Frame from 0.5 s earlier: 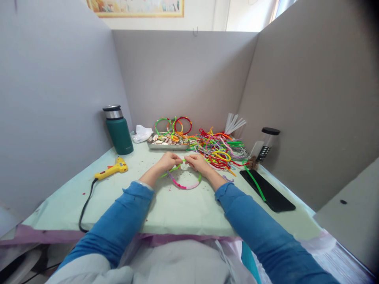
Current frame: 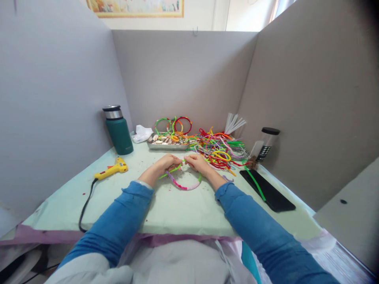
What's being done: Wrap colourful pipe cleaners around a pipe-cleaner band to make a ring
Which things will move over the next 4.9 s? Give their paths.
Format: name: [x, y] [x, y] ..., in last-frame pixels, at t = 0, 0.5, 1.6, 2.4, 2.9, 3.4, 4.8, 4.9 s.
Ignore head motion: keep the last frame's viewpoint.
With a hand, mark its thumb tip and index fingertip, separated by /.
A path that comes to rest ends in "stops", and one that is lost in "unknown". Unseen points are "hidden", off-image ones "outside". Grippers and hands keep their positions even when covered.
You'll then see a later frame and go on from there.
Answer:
multicoloured pipe-cleaner ring: [185, 175] [185, 175] [178, 156] [182, 148] [184, 154] [184, 171] stops
lime green pipe cleaner: [171, 171] [172, 171] [167, 156] [174, 155] [164, 157] [169, 164] [170, 152] [170, 152]
left hand: [185, 161]/[182, 166] [185, 159]/[184, 165] [168, 150]/[168, 150] [172, 147]/[172, 147] [173, 150]/[173, 147] [181, 159]/[182, 156] [180, 158]/[177, 163] [181, 158]/[177, 163]
right hand: [184, 157]/[186, 164] [185, 156]/[187, 163] [186, 155]/[186, 157] [190, 152]/[189, 155] [197, 145]/[190, 154] [186, 156]/[186, 158] stops

